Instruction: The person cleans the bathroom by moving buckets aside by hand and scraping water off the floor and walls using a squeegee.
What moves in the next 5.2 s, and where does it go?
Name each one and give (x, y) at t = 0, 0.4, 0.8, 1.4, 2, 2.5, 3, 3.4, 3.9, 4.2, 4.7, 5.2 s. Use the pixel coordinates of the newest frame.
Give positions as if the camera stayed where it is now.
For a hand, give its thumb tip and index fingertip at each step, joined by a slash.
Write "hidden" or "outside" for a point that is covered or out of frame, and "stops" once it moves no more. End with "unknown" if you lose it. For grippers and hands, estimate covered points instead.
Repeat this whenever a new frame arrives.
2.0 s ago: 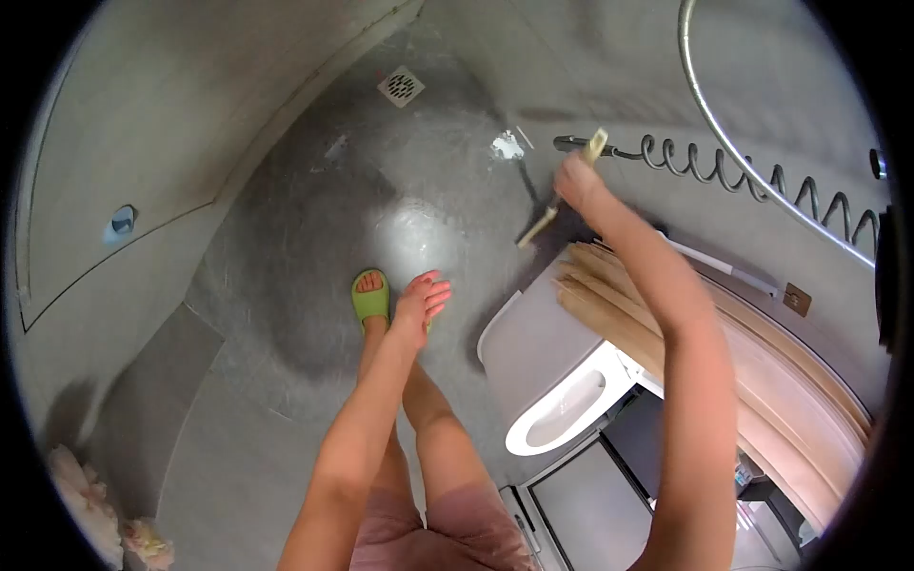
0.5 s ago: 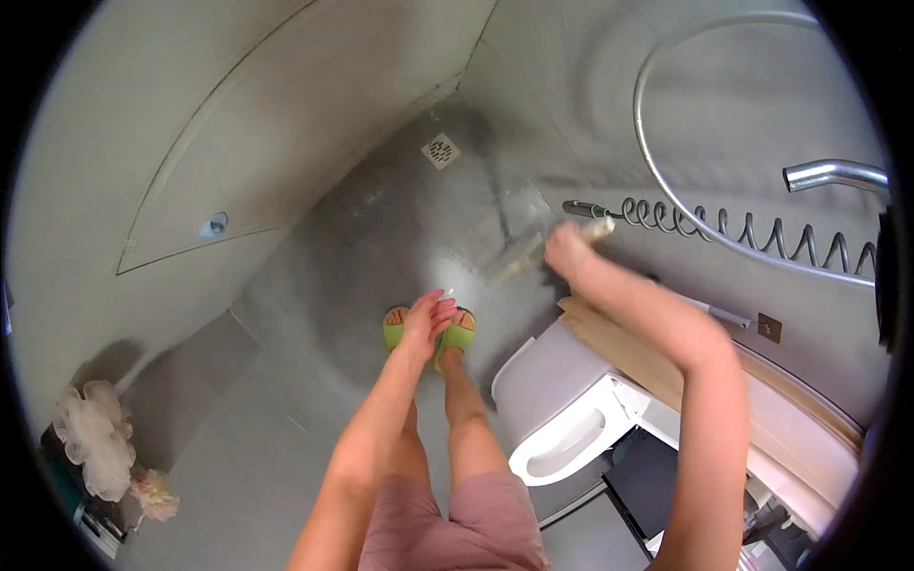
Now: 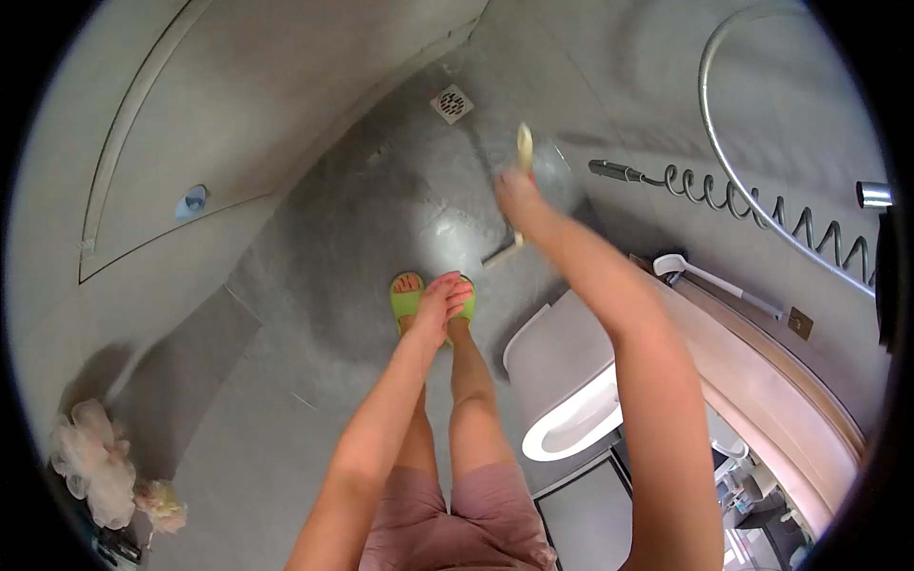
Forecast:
long-handled cream floor squeegee: (517, 228) (529, 164) (503, 334) (472, 128) (318, 312) (236, 341) (328, 219) (425, 112) (284, 355) (301, 321) (388, 185) (290, 422)
left hand: (450, 278)/(458, 273) (437, 266)/(446, 262) (434, 266)/(443, 260) (430, 273)/(441, 267) (363, 311)/(360, 295) (288, 375)/(291, 359) (343, 298)/(345, 281) (405, 257)/(409, 237) (318, 359)/(324, 341) (336, 344)/(341, 326) (351, 337)/(356, 313) (307, 428)/(309, 413)
right hand: (525, 199)/(524, 194) (565, 174)/(564, 172) (537, 325)/(532, 326) (520, 135)/(526, 127) (387, 310)/(391, 300) (259, 331)/(262, 326) (375, 190)/(393, 171) (473, 91)/(501, 78) (320, 333)/(323, 324) (345, 298)/(350, 288) (439, 141)/(450, 112) (311, 408)/(312, 401)

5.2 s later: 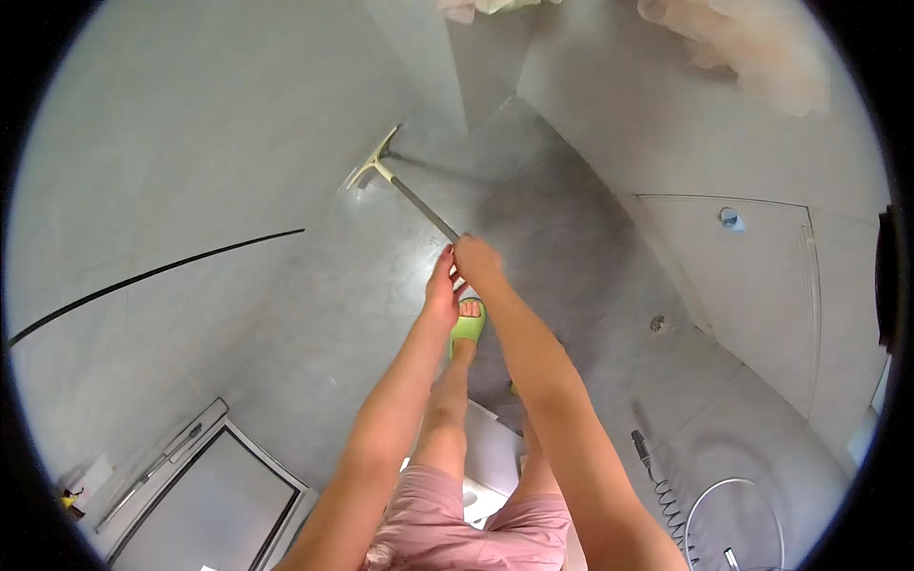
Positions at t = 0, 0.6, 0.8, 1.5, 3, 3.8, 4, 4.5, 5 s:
long-handled cream floor squeegee: (418, 204) (640, 349) (683, 373) (371, 240) (441, 347) (620, 380) (473, 378) (474, 383) (693, 381)
left hand: (448, 251)/(453, 244) (588, 353)/(588, 347) (613, 371)/(615, 365) (399, 264)/(384, 254) (463, 370)/(461, 359) (564, 402)/(568, 393) (508, 400)/(505, 388) (477, 408)/(470, 396) (593, 402)/(594, 393)
right hand: (460, 247)/(464, 246) (675, 389)/(682, 388) (711, 406)/(717, 406) (404, 283)/(406, 267) (480, 375)/(478, 368) (665, 409)/(671, 403) (530, 404)/(530, 398) (518, 404)/(519, 395) (719, 403)/(726, 400)

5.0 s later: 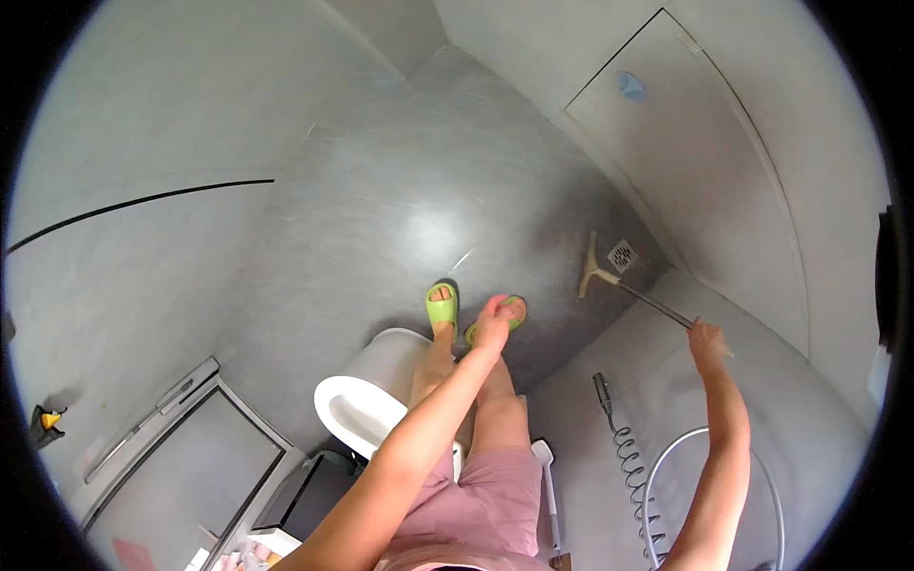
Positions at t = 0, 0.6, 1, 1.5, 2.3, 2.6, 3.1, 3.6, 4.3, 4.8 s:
long-handled cream floor squeegee: (650, 301) (375, 235) (320, 235) (557, 208) (272, 245) (294, 179) (428, 109) (587, 183) (567, 239) (671, 312)
left hand: (504, 303)/(508, 294) (399, 271)/(396, 265) (336, 277)/(336, 273) (446, 239)/(455, 237) (282, 231)/(292, 221) (322, 159)/(330, 155) (474, 115)/(482, 120) (635, 230)/(632, 239) (587, 271)/(593, 276) (652, 325)/(647, 323)
right hand: (688, 329)/(697, 326) (428, 260)/(435, 253) (356, 248)/(361, 245) (617, 236)/(638, 242) (298, 235)/(300, 235) (326, 169)/(328, 169) (479, 139)/(482, 134) (626, 250)/(633, 250) (602, 288)/(598, 288) (683, 348)/(682, 350)

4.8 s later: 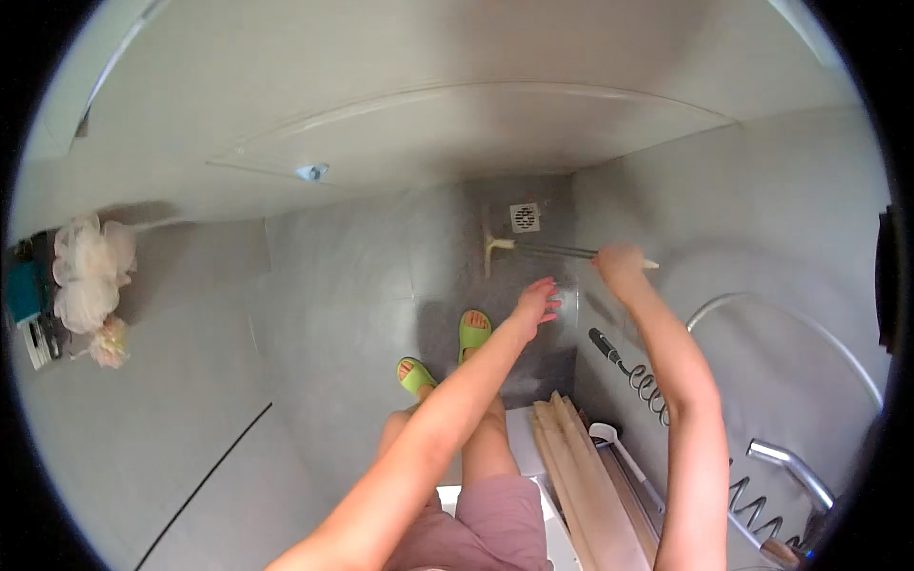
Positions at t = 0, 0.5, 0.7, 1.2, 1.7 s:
long-handled cream floor squeegee: (554, 250) (527, 247) (533, 265) (555, 272) (589, 264)
left hand: (545, 281)/(548, 279) (524, 285)/(521, 279) (480, 274)/(482, 269) (496, 283)/(496, 287) (532, 278)/(529, 280)
right hand: (598, 264)/(603, 264) (544, 300)/(551, 294) (545, 321)/(552, 305) (558, 324)/(565, 301) (591, 310)/(596, 290)

